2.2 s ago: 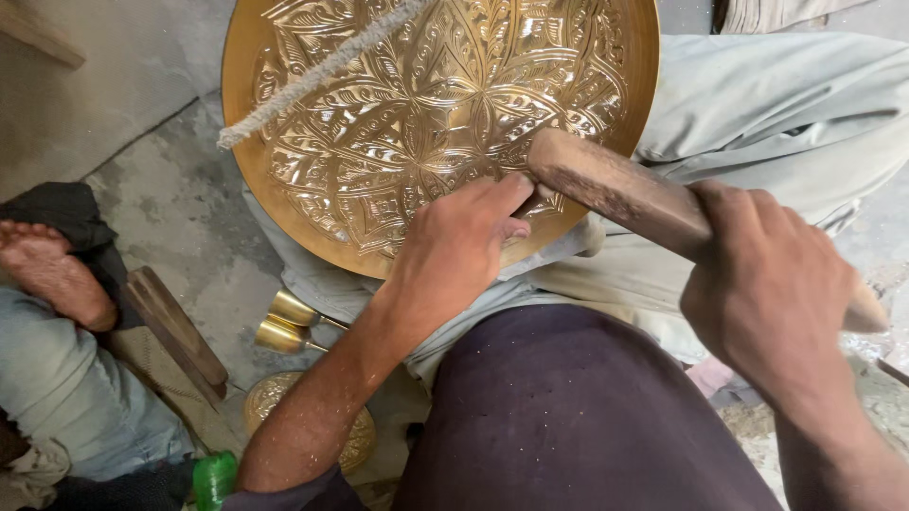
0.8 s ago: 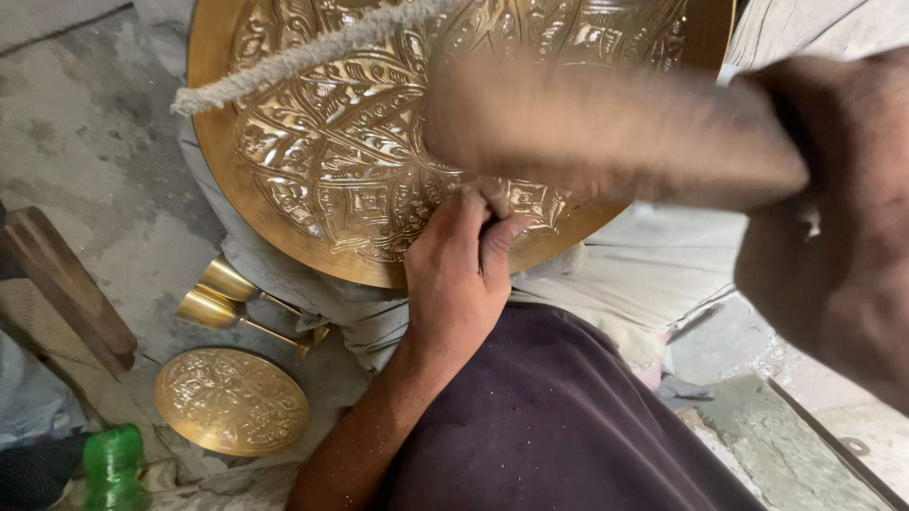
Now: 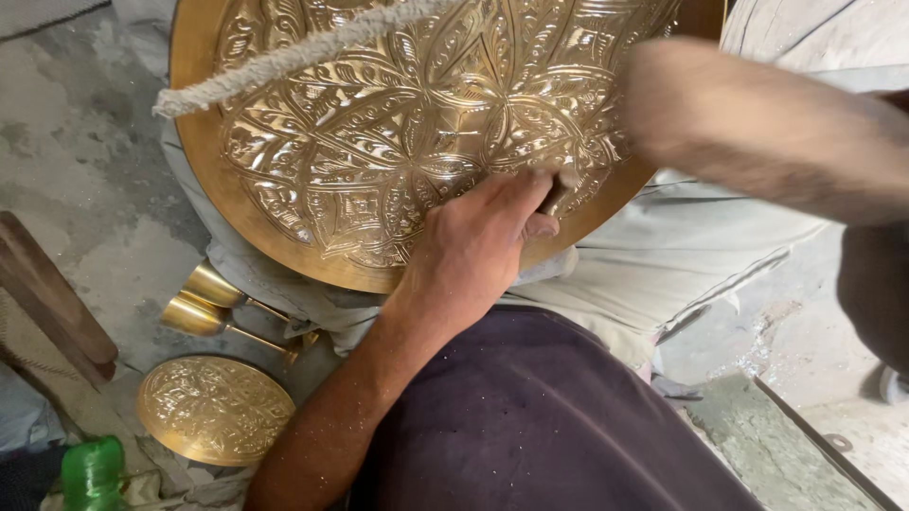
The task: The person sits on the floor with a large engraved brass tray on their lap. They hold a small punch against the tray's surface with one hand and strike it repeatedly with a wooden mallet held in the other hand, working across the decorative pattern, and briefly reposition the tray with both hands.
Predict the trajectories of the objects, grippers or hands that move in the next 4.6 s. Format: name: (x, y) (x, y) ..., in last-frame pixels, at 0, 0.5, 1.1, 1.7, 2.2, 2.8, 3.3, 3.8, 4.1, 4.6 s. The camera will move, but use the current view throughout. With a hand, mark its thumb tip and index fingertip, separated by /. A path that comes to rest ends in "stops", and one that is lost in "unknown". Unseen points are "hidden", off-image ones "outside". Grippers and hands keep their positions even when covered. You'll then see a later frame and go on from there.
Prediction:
wooden mallet: (795, 142) (703, 168) (802, 181) (809, 257) (716, 256) (808, 227) (718, 206) (702, 129) (629, 145) (628, 133)
small metal punch: (554, 193) (548, 206) (583, 202) (593, 204) (600, 219) (590, 186) (599, 195) (514, 183) (488, 194) (484, 208)
left hand: (548, 212)/(556, 179) (556, 219)/(549, 178) (572, 232)/(579, 200) (559, 222)/(589, 191) (562, 214)/(590, 203) (561, 214)/(589, 172) (593, 241)/(589, 189) (544, 199)/(521, 171) (514, 202)/(488, 196) (524, 206)/(493, 209)
right hand: (813, 193)/(828, 140) (806, 155)/(784, 122) (804, 244)/(798, 213) (756, 286)/(793, 261) (746, 300)/(766, 269) (738, 284)/(785, 245) (763, 247)/(778, 202) (795, 160)/(783, 105) (761, 144)/(712, 74) (782, 121)/(751, 19)

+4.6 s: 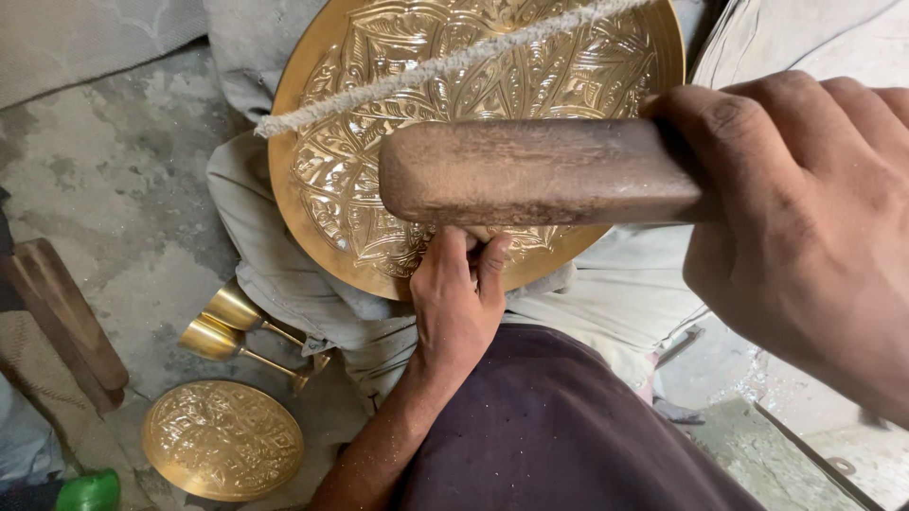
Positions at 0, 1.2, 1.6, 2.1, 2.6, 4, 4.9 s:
wooden mallet: (589, 173) (708, 267) (717, 266) (727, 226) (680, 211) (759, 249) (628, 191)
small metal punch: (476, 241) (578, 218) (578, 235) (520, 229) (534, 232) (568, 236) (492, 234)
left hand: (511, 238)/(483, 243) (576, 245)/(590, 208) (549, 245)/(582, 222) (545, 249)/(523, 227) (546, 257)/(533, 228) (539, 246)/(570, 223) (514, 255)/(492, 227)
right hand: (702, 162)/(669, 91) (734, 296)/(742, 259) (744, 292)/(750, 249) (784, 265)/(786, 233) (738, 252)/(733, 183) (701, 306)/(740, 261) (716, 209)/(690, 158)

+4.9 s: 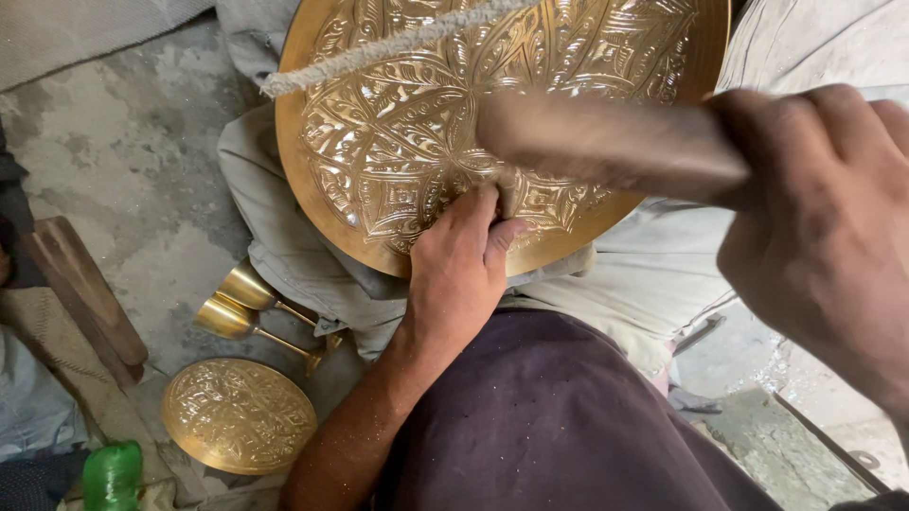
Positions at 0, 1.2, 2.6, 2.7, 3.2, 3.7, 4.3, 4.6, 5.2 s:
wooden mallet: (653, 148) (596, 182) (754, 207) (839, 209) (682, 133) (781, 188) (777, 281) (715, 267) (690, 234)
small metal punch: (501, 200) (476, 228) (575, 200) (584, 201) (523, 204) (516, 192) (599, 237) (595, 233) (571, 217)
left hand: (525, 222)/(502, 192) (501, 230)/(473, 212) (558, 217)/(566, 189) (556, 214)/(578, 185) (542, 226)/(526, 197) (537, 211)/(522, 185) (565, 233)/(596, 231) (560, 228)/(590, 226) (537, 228)/(570, 207)
right hand: (753, 166)/(727, 107) (711, 187)/(677, 138) (787, 217)/(789, 181) (774, 235)/(805, 183) (745, 168)/(740, 126) (754, 242)/(822, 197) (707, 313)/(751, 289) (699, 310)/(741, 273) (716, 286)/(740, 246)

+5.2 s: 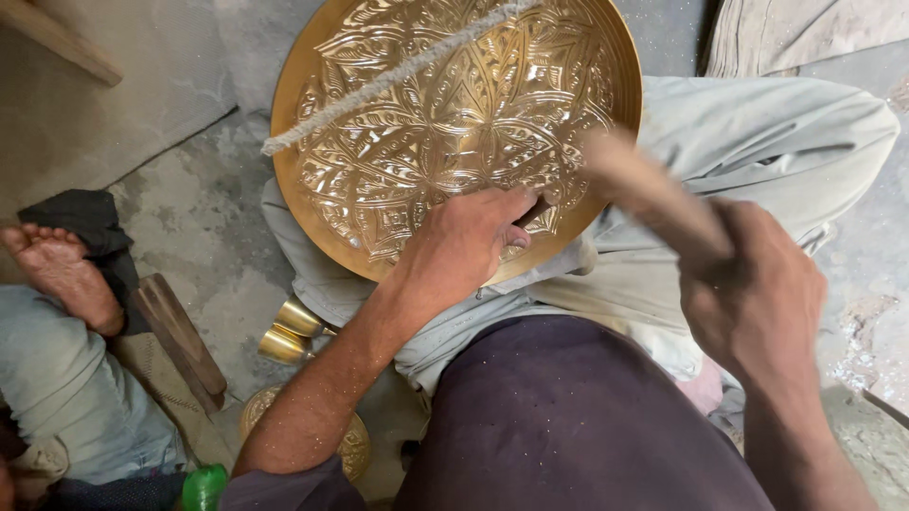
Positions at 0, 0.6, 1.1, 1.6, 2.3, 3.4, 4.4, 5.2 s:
wooden mallet: (675, 213) (709, 247) (621, 302) (564, 359) (564, 359) (564, 359) (762, 299) (533, 144)
small metal punch: (534, 210) (412, 267) (320, 379) (337, 379) (330, 348) (328, 342) (449, 229) (463, 233)
large engraved brass tray: (457, 119) (457, 119) (457, 119) (457, 119) (457, 119) (457, 119) (458, 111) (438, 106)
small pink rag: (702, 383) (702, 383) (702, 383) (702, 383) hidden (692, 255) (610, 224) (610, 224)
left hand: (506, 224)/(531, 201) (438, 261)/(425, 247) (340, 379)/(326, 370) (362, 376)/(337, 366) (354, 352)/(338, 336) (350, 343)/(334, 329) (484, 221)/(465, 211) (483, 224)/(465, 225)
right hand: (690, 257)/(704, 214) (673, 303)/(727, 257) (557, 313)/(565, 269) (681, 402)/(713, 395) (759, 329)/(786, 356) (671, 312)/(672, 292) (775, 352)/(790, 275) (605, 95)/(541, 51)

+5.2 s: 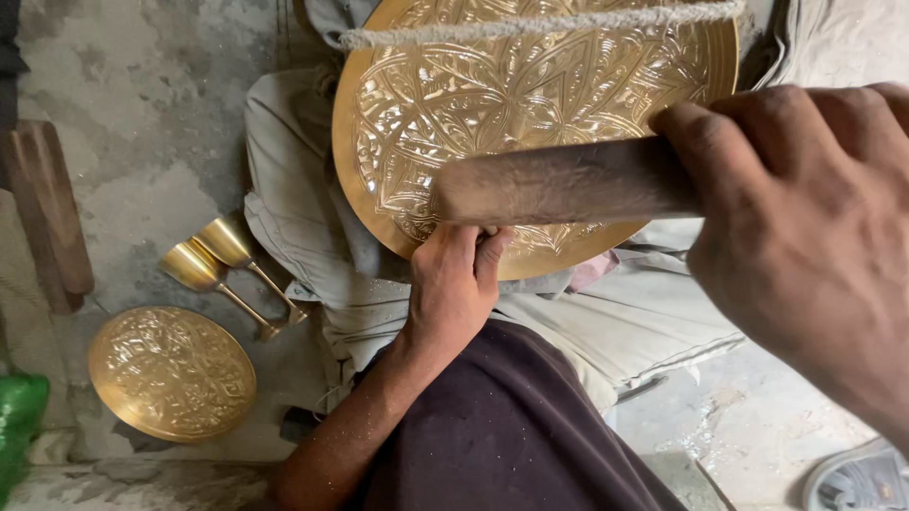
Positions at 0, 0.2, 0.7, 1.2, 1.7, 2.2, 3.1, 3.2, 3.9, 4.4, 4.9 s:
wooden mallet: (611, 182) (611, 184) (611, 181) (603, 187) (599, 197) (605, 204) (612, 211) (605, 220) (677, 203) (720, 201) (788, 189)
small metal punch: (486, 234) (483, 234) (483, 233) (482, 234) (479, 245) (478, 246) (481, 241) (487, 238) (518, 221) (535, 211) (574, 213)
left hand: (509, 233)/(491, 227) (506, 230)/(486, 226) (504, 230)/(486, 228) (505, 231)/(485, 225) (501, 235)/(483, 220) (501, 236)/(482, 226) (500, 242)/(486, 231) (503, 247)/(489, 230) (536, 236)/(520, 220) (550, 237)/(541, 208) (581, 248)/(571, 217)
right hand: (715, 170)/(689, 103) (709, 185)/(670, 121) (731, 183)/(670, 131) (728, 191)/(668, 132) (715, 173)/(661, 130) (708, 197)/(657, 158) (712, 221)/(678, 163) (706, 218)/(676, 169) (775, 221)/(748, 181) (774, 245)/(783, 194) (780, 260)/(825, 201)

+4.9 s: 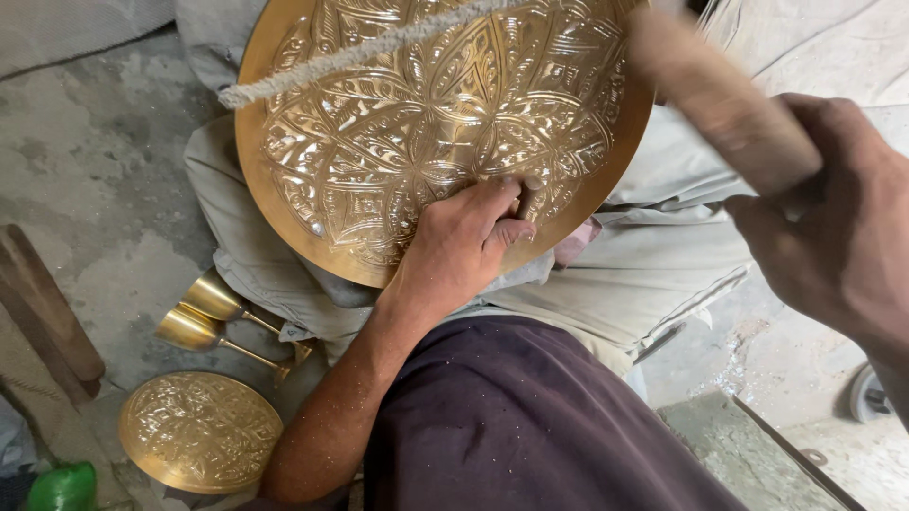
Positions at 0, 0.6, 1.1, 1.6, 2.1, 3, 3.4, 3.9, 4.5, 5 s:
wooden mallet: (739, 114) (708, 184) (702, 145) (734, 133) (708, 153) (729, 158) (728, 158) (653, 191) (663, 192) (670, 201)
small metal punch: (523, 194) (526, 205) (526, 201) (525, 203) (525, 204) (499, 209) (512, 208) (515, 208) stops
left hand: (538, 229)/(521, 199) (536, 227)/(524, 197) (535, 230)/(522, 197) (530, 230)/(516, 200) (529, 234)/(520, 197) (515, 233)/(507, 205) (520, 239)/(509, 206) stops
right hand: (743, 192)/(775, 121) (739, 185)/(720, 148) (734, 192)/(734, 135) (737, 199)/(741, 136) (723, 208)/(719, 153) (723, 224)/(756, 161) (695, 226)/(716, 162) (722, 207)/(712, 163) (723, 212)/(726, 165) (731, 221)/(731, 178)

